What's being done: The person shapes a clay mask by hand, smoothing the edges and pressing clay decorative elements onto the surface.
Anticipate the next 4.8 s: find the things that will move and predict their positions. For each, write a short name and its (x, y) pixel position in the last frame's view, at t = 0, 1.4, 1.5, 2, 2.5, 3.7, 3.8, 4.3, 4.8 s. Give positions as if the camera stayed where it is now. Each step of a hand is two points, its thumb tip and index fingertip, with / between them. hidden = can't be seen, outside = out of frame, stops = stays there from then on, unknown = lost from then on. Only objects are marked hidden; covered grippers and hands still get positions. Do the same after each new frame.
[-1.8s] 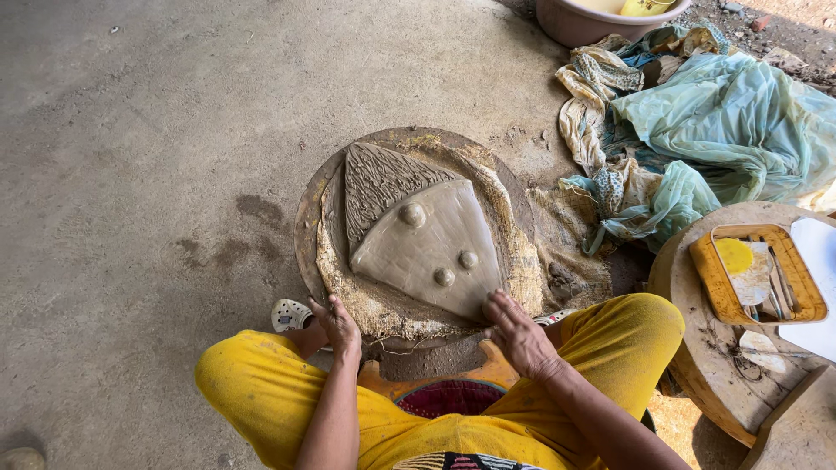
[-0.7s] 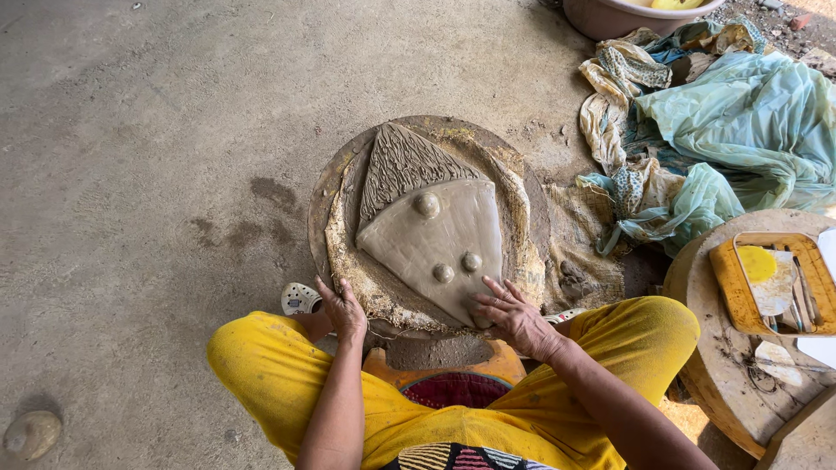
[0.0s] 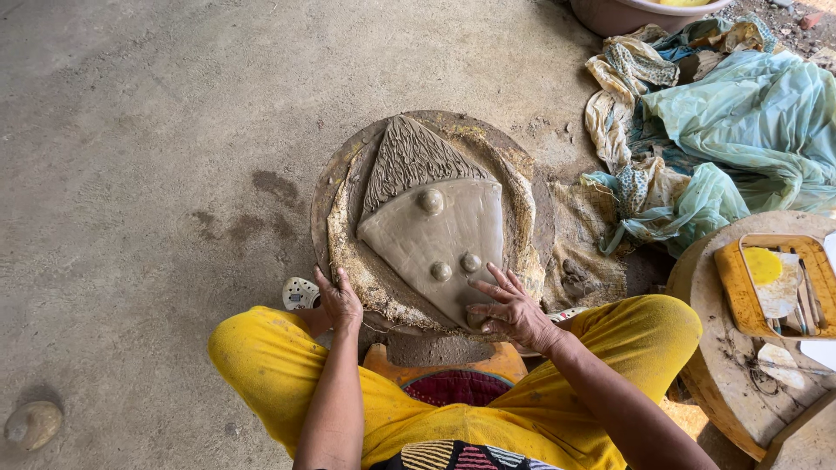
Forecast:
grey clay mask: (431, 219) (432, 220) (432, 220) (432, 220) (432, 220) (432, 220) (436, 222) (448, 213) (446, 203)
frayed beige woven sack sheet: (435, 228) (434, 229) (434, 229) (434, 229) (434, 229) (434, 229) (439, 232) (461, 225) (453, 211)
left hand: (341, 267)/(314, 267) (336, 263)/(312, 264) (335, 261)/(309, 261) (332, 259)/(318, 260) (333, 261)/(318, 261) (338, 265)/(320, 270) (342, 271)/(321, 283) (362, 296)/(349, 308) (325, 304)/(336, 304)
right hand: (487, 326)/(470, 310) (496, 345)/(491, 350) (503, 327)/(495, 313) (485, 354)/(479, 331) (481, 359)/(482, 324) (494, 314)/(493, 313) (523, 308)/(520, 302) (543, 299)/(552, 282) (536, 298)/(542, 283)

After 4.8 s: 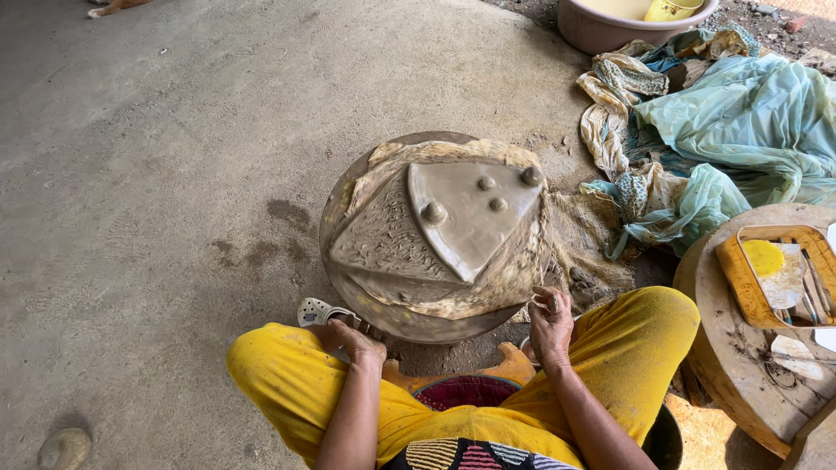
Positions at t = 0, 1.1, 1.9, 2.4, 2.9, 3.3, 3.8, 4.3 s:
frayed beige woven sack sheet: (444, 226) (431, 230) stops
left hand: (328, 322)/(341, 324) (338, 326)/(371, 325) (345, 322)/(351, 331) (351, 310)/(341, 314) (404, 307)/(365, 300) (408, 303)/(375, 294) (394, 299)/(391, 308) (413, 314)/(416, 316)
right hand: (529, 304)/(534, 289) (526, 312)/(526, 300) (525, 315)/(525, 303) (525, 315)/(526, 301) (520, 281)/(533, 260) (515, 264)/(521, 255) (505, 267)/(507, 272) (505, 272)/(509, 282)

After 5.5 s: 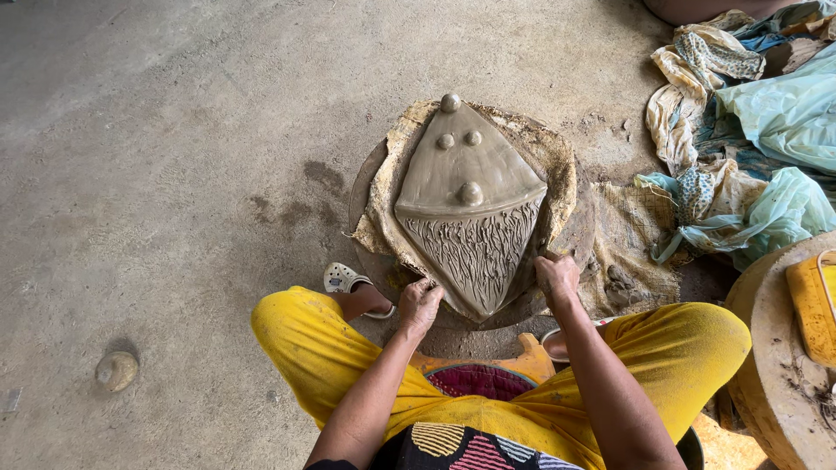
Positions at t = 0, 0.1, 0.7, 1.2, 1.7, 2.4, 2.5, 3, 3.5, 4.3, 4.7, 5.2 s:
left hand: (439, 289)/(430, 292) (437, 289)/(428, 295) (434, 289)/(434, 296) (427, 281)/(426, 288) (384, 255)/(385, 275) (383, 247)/(385, 256) (392, 244)/(397, 260) (390, 222)/(389, 239) (381, 220)/(361, 225) (382, 217)/(362, 223) (378, 234)/(359, 239) (383, 251)/(367, 249)
right hand: (540, 262)/(554, 268) (538, 262)/(553, 268) (538, 258)/(543, 268) (536, 266)/(533, 271) (540, 273)/(538, 276) (534, 284)/(527, 284) (532, 283)/(526, 285) (549, 252)/(547, 253) (551, 276)/(542, 267) (541, 278)/(538, 285) (553, 271)/(548, 274) (556, 263)/(551, 262)

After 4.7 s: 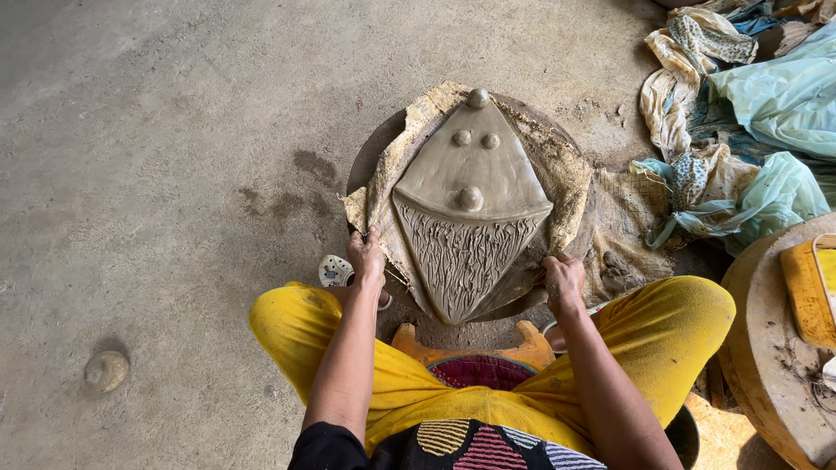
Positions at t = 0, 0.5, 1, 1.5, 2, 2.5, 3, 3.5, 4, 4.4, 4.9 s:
grey clay mask: (470, 209) (471, 211) (478, 207) (487, 201) (480, 192) (469, 199) (471, 198) (462, 195) (460, 197) stops
left hand: (373, 228)/(353, 234) (378, 246)/(361, 243) (408, 268)/(406, 273) (491, 340)/(481, 342) (497, 358)/(488, 355) (338, 240)/(328, 234) (362, 250)/(347, 250) (383, 274)/(353, 273) (475, 308)/(481, 282) (480, 302)/(485, 277) (486, 299)/(496, 277)
right hand: (550, 263)/(545, 266) (553, 254)/(548, 254) (608, 260)/(615, 254) (612, 261)/(627, 254) (614, 259)/(623, 255) (596, 264)/(602, 255) (582, 275)/(591, 261) (577, 267)/(582, 265) (497, 317)/(488, 283) (495, 310)/(494, 276) (507, 305)/(503, 277)

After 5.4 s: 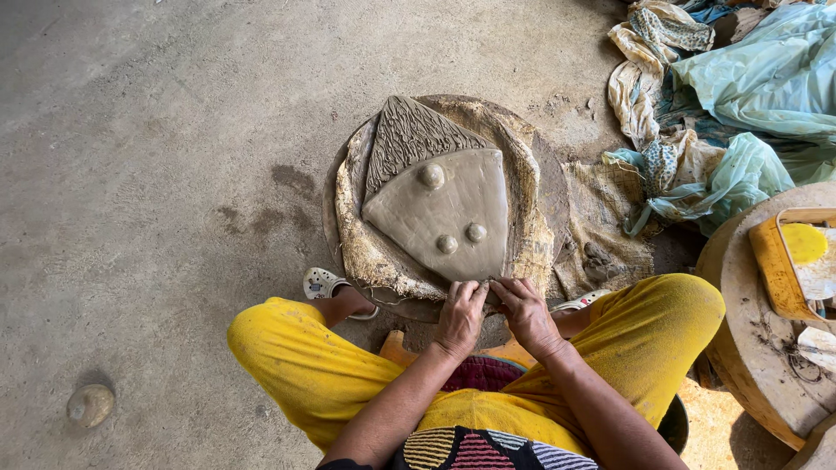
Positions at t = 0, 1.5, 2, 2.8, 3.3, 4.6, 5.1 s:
left hand: (474, 299)/(482, 282) (459, 304)/(451, 280) (467, 314)/(478, 295) (470, 318)/(407, 277) (481, 318)/(413, 272) stops
right hand: (501, 307)/(491, 281) (504, 308)/(501, 285) (489, 316)/(487, 292) (487, 297)/(526, 240) (483, 297)/(514, 235) (473, 307)/(471, 229) (470, 300)/(457, 226)

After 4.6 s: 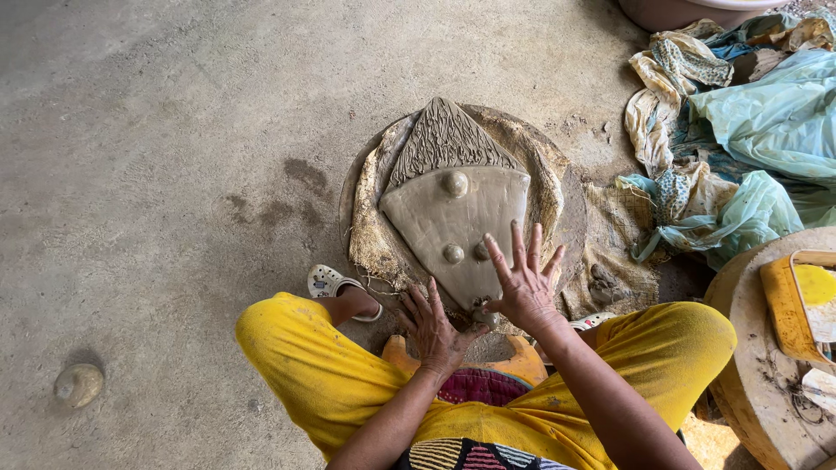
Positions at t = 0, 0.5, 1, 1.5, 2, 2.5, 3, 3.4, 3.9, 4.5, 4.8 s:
left hand: (493, 330)/(427, 276) (493, 330)/(428, 277) (494, 329)/(429, 277) (493, 330)/(428, 278) (493, 328)/(428, 277) (489, 326)/(430, 276) (480, 319)/(429, 277) (472, 313)/(424, 276) (475, 309)/(419, 275) (470, 306)/(428, 273) (475, 312)/(433, 276)
right hand: (485, 315)/(490, 236) (482, 308)/(477, 233) (482, 310)/(463, 240) (482, 304)/(479, 229) (491, 306)/(516, 243) (496, 308)/(528, 267) (501, 291)/(530, 248) (493, 302)/(522, 251) (500, 309)/(533, 263) (499, 313)/(530, 272) (497, 308)/(526, 274)

